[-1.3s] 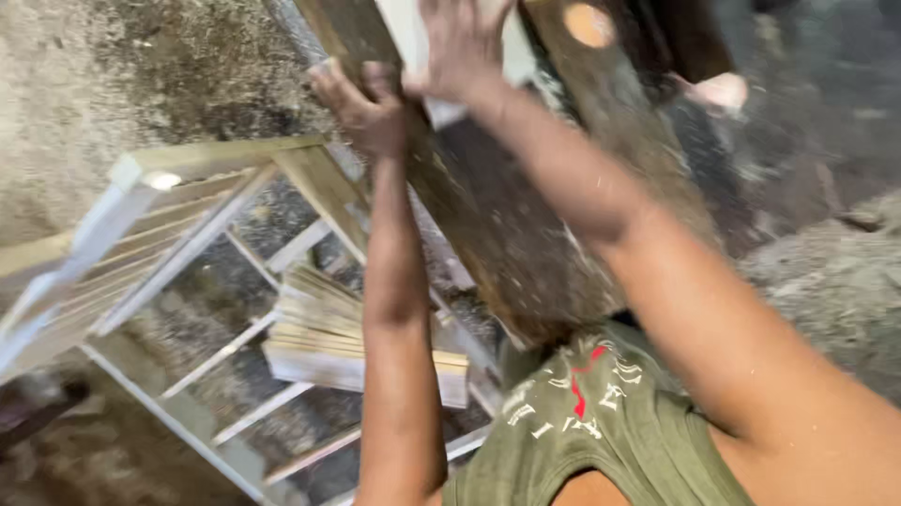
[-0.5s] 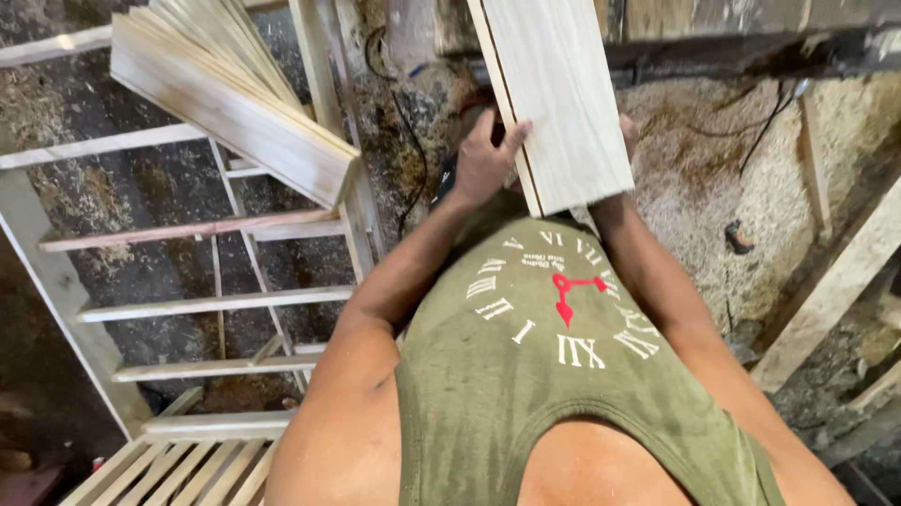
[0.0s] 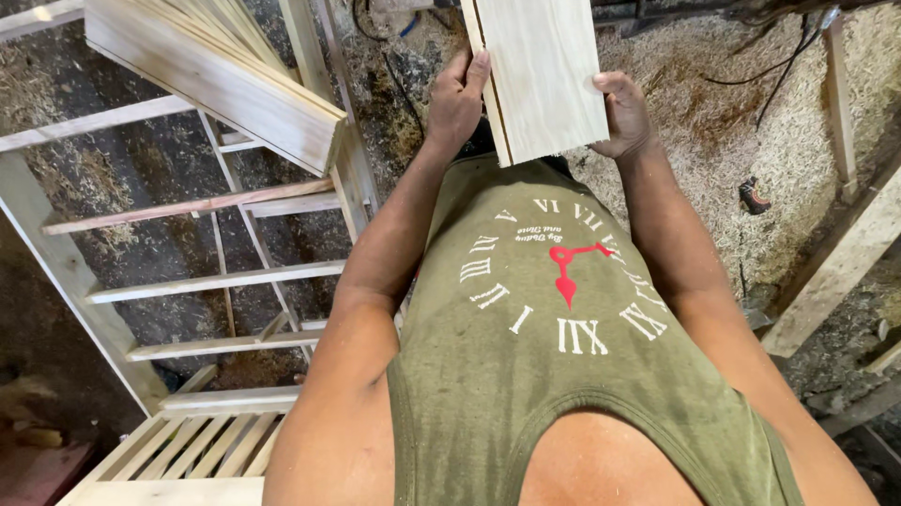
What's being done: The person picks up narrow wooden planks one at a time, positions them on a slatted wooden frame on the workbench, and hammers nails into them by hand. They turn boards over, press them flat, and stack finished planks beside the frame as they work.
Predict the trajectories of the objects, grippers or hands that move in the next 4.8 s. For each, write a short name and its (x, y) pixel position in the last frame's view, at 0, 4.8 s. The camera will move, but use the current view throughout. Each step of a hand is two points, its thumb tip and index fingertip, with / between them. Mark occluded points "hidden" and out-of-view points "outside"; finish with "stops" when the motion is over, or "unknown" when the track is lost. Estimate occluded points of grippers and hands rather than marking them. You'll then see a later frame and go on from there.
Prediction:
pale grooved wooden plank: (535, 56) outside

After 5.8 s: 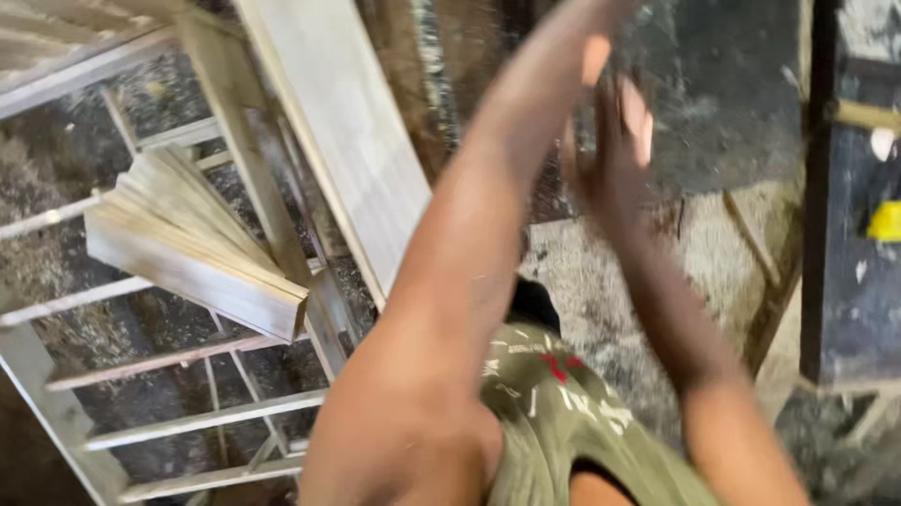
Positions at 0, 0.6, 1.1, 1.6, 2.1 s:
pale grooved wooden plank: (345, 141) (386, 174) (480, 253) (515, 266) (510, 240)
left hand: (591, 25)/outside (376, 173)/(312, 149) (535, 220)/(464, 166) (513, 156)/(453, 89) (518, 133)/(470, 66)
right hand: (571, 126)/(600, 83) (461, 254)/(463, 263) (490, 305)/(458, 303) (591, 377)/(564, 333) (575, 363)/(562, 323)

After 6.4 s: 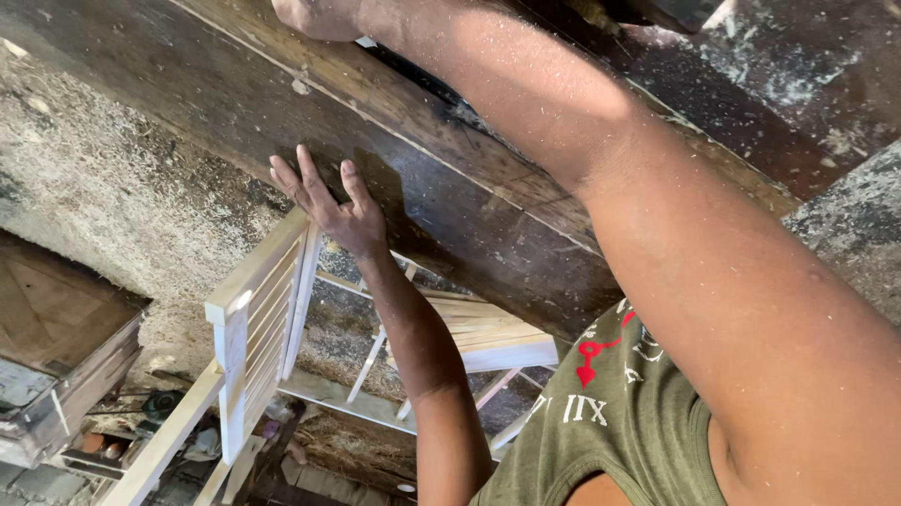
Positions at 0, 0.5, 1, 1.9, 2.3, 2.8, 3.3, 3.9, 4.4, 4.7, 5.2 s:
pale grooved wooden plank: hidden hidden hidden (645, 208) (672, 215) (597, 274) (581, 382) (602, 362) (575, 361) stops
pale wooden plank with a tan patch: (486, 354) (486, 354) (486, 354) (486, 354) (486, 354) (486, 354) (486, 354) (486, 354) (486, 354) (530, 340) (533, 360)
left hand: (344, 164)/(300, 148) (342, 159)/(300, 143) (308, 157)/(280, 167) (684, 316)/(658, 286) (648, 347)/(673, 290) (646, 361)/(664, 337) (620, 415)/(624, 407) (640, 414)/(645, 412) (577, 377)/(582, 367) (537, 342)/(544, 337) (585, 351)/(576, 340)

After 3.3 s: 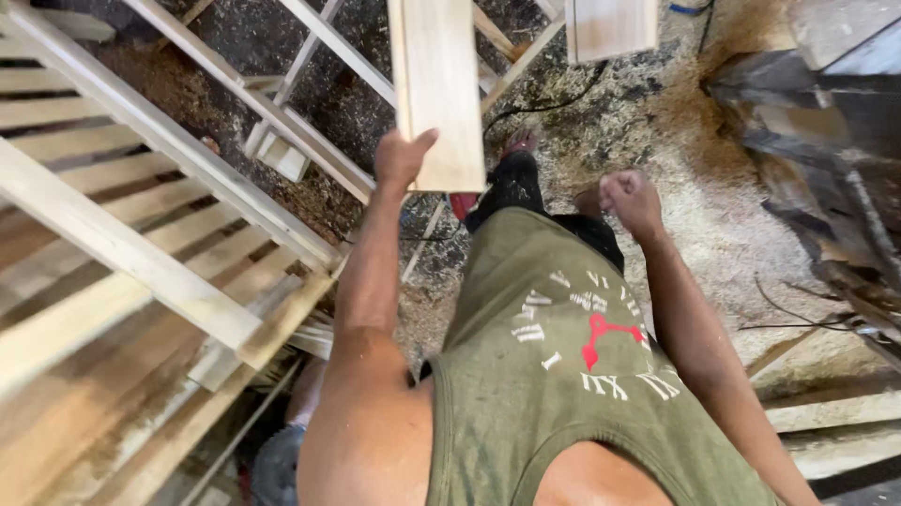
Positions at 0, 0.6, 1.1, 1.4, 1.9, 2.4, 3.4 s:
pale grooved wooden plank: (436, 77) (411, 111) (420, 70) stops
pale wooden plank with a tan patch: (612, 25) (612, 25) (612, 25) (607, 2) outside (661, 119) outside
left hand: (438, 134)/(426, 140) (365, 159)/(345, 166) (479, 74)/(472, 83) (608, 19)/(556, 31) (600, 97)/(576, 85) (643, 135)/(628, 137) outside
right hand: (599, 173)/(599, 179) (601, 177)/(610, 180) (612, 193)/(617, 198) (623, 164)/(628, 167) (591, 116)/(662, 83) (669, 182)/(664, 143) (873, 346)/(828, 335)

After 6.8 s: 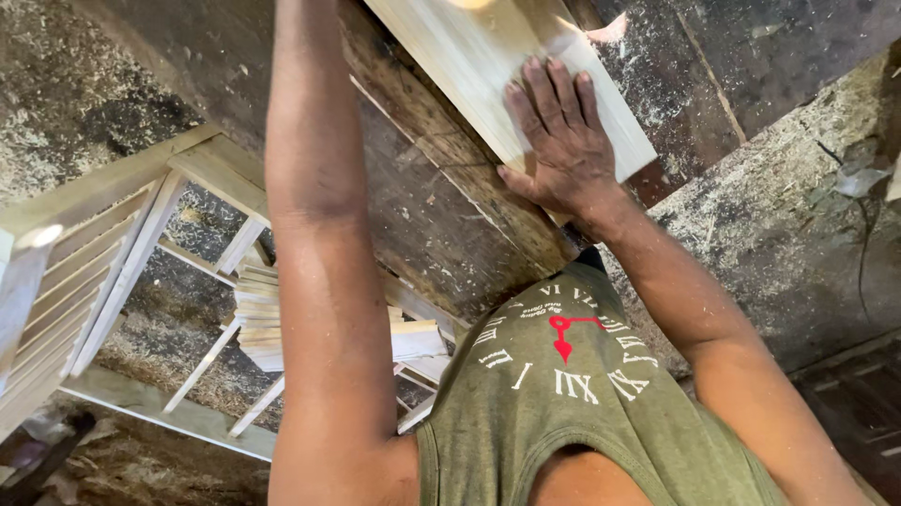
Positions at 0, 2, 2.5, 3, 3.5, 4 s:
pale wooden plank with a tan patch: (514, 56) outside outside (321, 42) (405, 205) (537, 267)
right hand: (503, 168)/(515, 87) outside outside unknown

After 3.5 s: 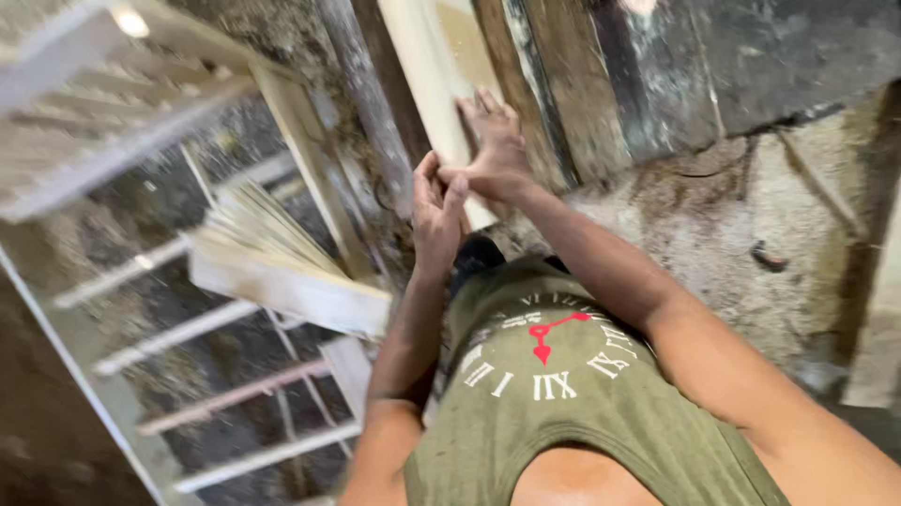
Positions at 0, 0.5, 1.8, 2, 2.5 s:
pale wooden plank with a tan patch: (441, 77) (521, 213) (530, 248) (526, 261) (519, 298)
left hand: (461, 178)/(443, 151) (505, 281)/(481, 265) (486, 324)/(462, 301) (502, 327)/(471, 303) (493, 353)/(467, 339)
right hand: (448, 172)/(461, 102) (551, 231)/(541, 222) (553, 274)/(543, 264) (550, 301)/(541, 286) (544, 352)/(527, 340)

